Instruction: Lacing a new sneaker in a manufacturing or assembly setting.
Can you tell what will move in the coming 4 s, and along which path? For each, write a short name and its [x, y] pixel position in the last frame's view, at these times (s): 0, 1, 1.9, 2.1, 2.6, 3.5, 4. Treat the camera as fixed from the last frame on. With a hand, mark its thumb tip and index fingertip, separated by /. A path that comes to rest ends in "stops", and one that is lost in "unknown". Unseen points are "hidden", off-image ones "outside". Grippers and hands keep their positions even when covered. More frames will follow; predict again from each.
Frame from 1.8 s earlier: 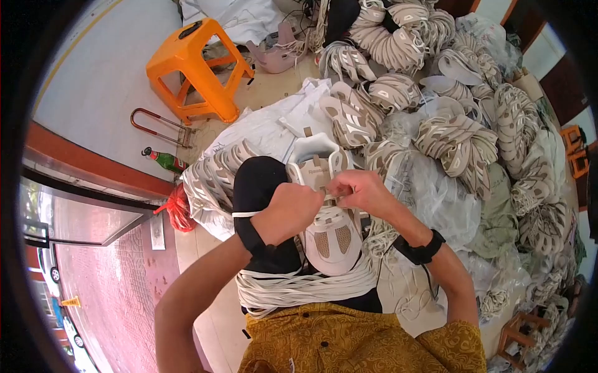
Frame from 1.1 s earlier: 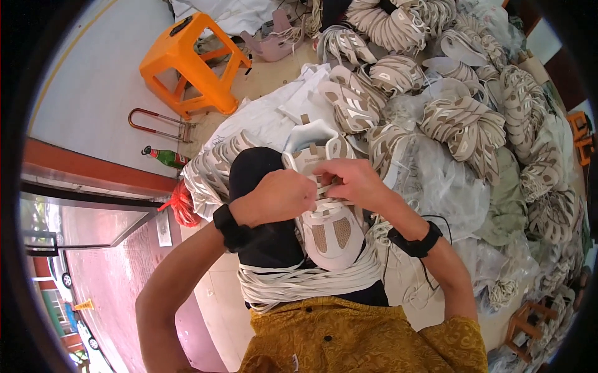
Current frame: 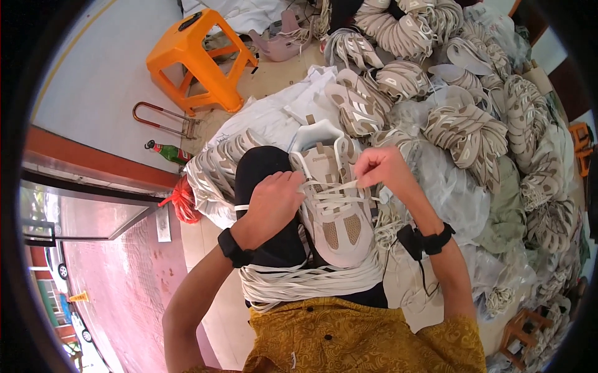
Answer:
flat cream shoelace: [333, 191] [327, 195] [326, 189] [328, 189] [326, 189] [335, 197] [322, 197]
left hand: [302, 194]/[299, 183] [299, 189]/[297, 183] [207, 185]/[206, 184] [203, 162]/[207, 165] [282, 164]/[298, 175] [89, 198]/[94, 196] [196, 175]/[205, 168]
right hand: [361, 180]/[358, 172] [353, 204]/[345, 189] [369, 189]/[361, 176] [367, 188]/[362, 177] [438, 152]/[431, 133] [576, 190]/[573, 183] [395, 153]/[387, 151]

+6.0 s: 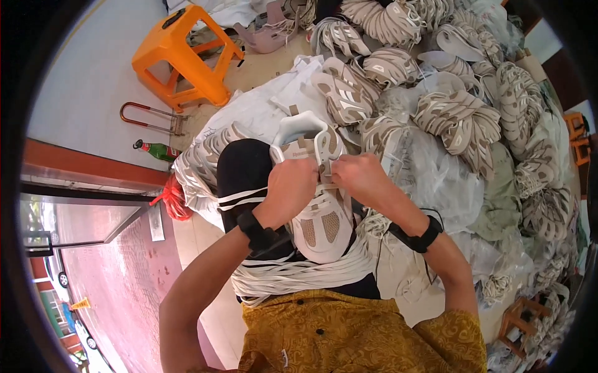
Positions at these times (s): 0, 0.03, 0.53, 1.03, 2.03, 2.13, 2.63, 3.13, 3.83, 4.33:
flat cream shoelace: [320, 189] [320, 189] [319, 192] [303, 189] [317, 177] [314, 177] [310, 179] [313, 180] [314, 178] [314, 174]
left hand: [313, 174]/[312, 172] [314, 172]/[314, 171] [320, 172]/[317, 174] [146, 156]/[157, 163] [131, 174]/[134, 174] [135, 150]/[131, 145] [263, 176]/[262, 174] [279, 182]/[285, 175] [290, 183]/[292, 179] [287, 190]/[288, 184]
right hand: [336, 177]/[339, 176] [336, 177]/[339, 176] [338, 174]/[340, 168] [325, 183]/[317, 167] [473, 88]/[472, 92] [462, 88]/[461, 92] [343, 164]/[336, 156] [345, 160]/[347, 159] [338, 159]/[340, 156] [355, 146]/[358, 147]

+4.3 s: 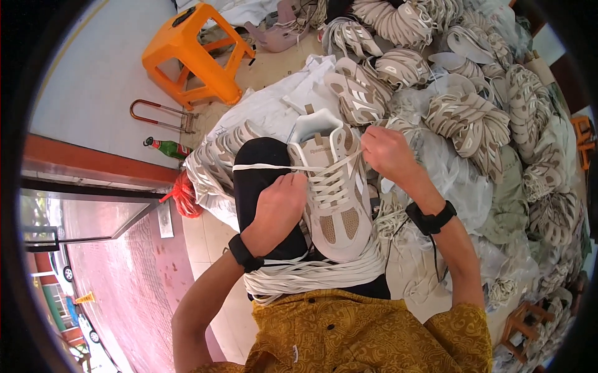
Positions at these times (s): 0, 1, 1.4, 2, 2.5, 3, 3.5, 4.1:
flat cream shoelace: [328, 175] [324, 178] [323, 179] [324, 185] [326, 191] [324, 181] stops
left hand: [301, 191]/[302, 185] [287, 137]/[291, 146] [191, 145]/[195, 151] [312, 205]/[317, 196] [313, 199]/[311, 197] [310, 198]/[308, 196] [309, 192]/[311, 185] [298, 187]/[300, 181]
right hand: [369, 148]/[372, 149] [341, 164]/[335, 158] [344, 157]/[336, 151] [343, 195]/[341, 192] [341, 191]/[331, 184] [346, 193]/[337, 183] [340, 182]/[335, 176] [349, 178]/[344, 168]

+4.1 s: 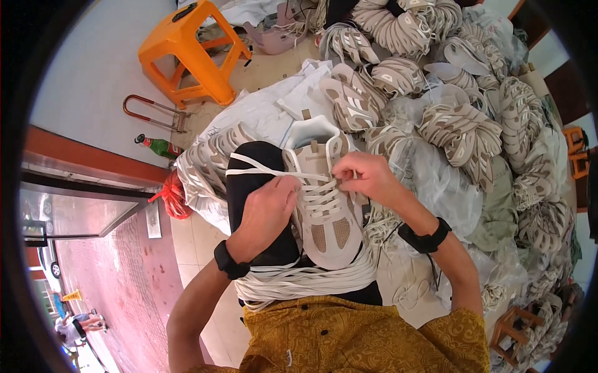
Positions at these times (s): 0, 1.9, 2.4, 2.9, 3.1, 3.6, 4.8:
flat cream shoelace: [320, 186] [335, 183] [315, 189] [326, 192] [325, 193] [320, 196] [325, 200]
left hand: [294, 193]/[296, 186] [61, 171]/[65, 167] [164, 151]/[167, 132] [307, 180]/[311, 175] [305, 184]/[308, 181] [301, 185]/[303, 182] [311, 184]/[317, 169]

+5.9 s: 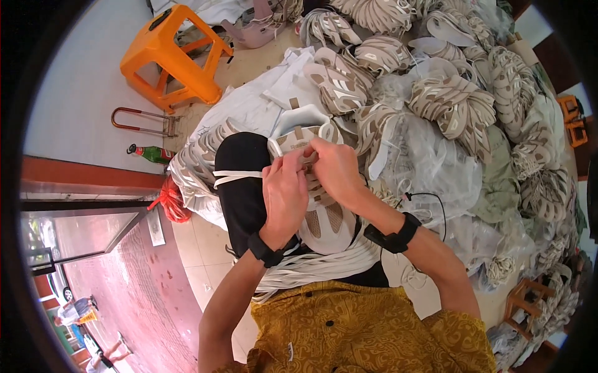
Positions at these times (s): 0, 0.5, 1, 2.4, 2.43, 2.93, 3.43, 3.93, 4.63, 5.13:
beige and white sneaker upper: [318, 188] [316, 189] [315, 183] [318, 184] [319, 183] [331, 192] [330, 185] [328, 183] [325, 187] [314, 189]
flat cream shoelace: [315, 186] [314, 189] [319, 180] [319, 183] [319, 183] [333, 185] [333, 178] [332, 174] [326, 179] [314, 185]
left hand: [299, 171]/[302, 153] [299, 182]/[301, 166] [306, 200]/[310, 180] [299, 165]/[301, 165] [300, 165]/[301, 165] [325, 164]/[320, 164] [323, 157]/[318, 155] [326, 154]/[320, 154] [322, 162]/[319, 162] [309, 169]/[304, 168]
right hand: [315, 158]/[311, 154] [305, 162]/[305, 157] [319, 154]/[322, 148] [330, 166]/[333, 164] [329, 165]/[333, 163] [341, 155]/[348, 154] [337, 148]/[343, 152] [336, 156]/[339, 161] [331, 161]/[334, 164] [317, 171]/[325, 165]

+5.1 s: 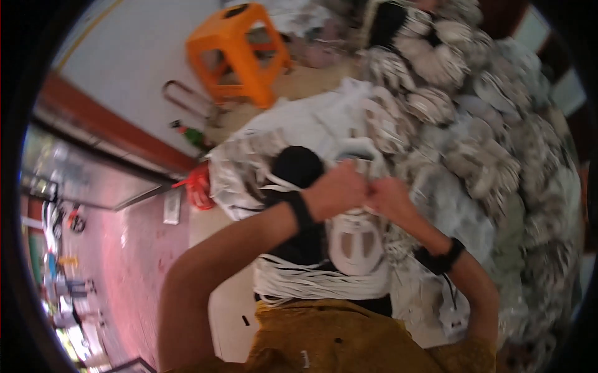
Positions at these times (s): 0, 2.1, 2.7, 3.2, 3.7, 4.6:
flat cream shoelace: [355, 213] [359, 195] [359, 199] [361, 201] [357, 198] [359, 207]
left hand: [356, 197]/[351, 195] [217, 170]/[215, 166] [353, 183]/[354, 186] [353, 196]/[354, 190] [353, 187]/[356, 181] [338, 191]/[336, 189]
right hand: [362, 201]/[369, 198] [529, 164]/[529, 163] [517, 187]/[517, 185] [551, 184]/[550, 182] [575, 148]/[576, 149] [392, 205]/[393, 200]

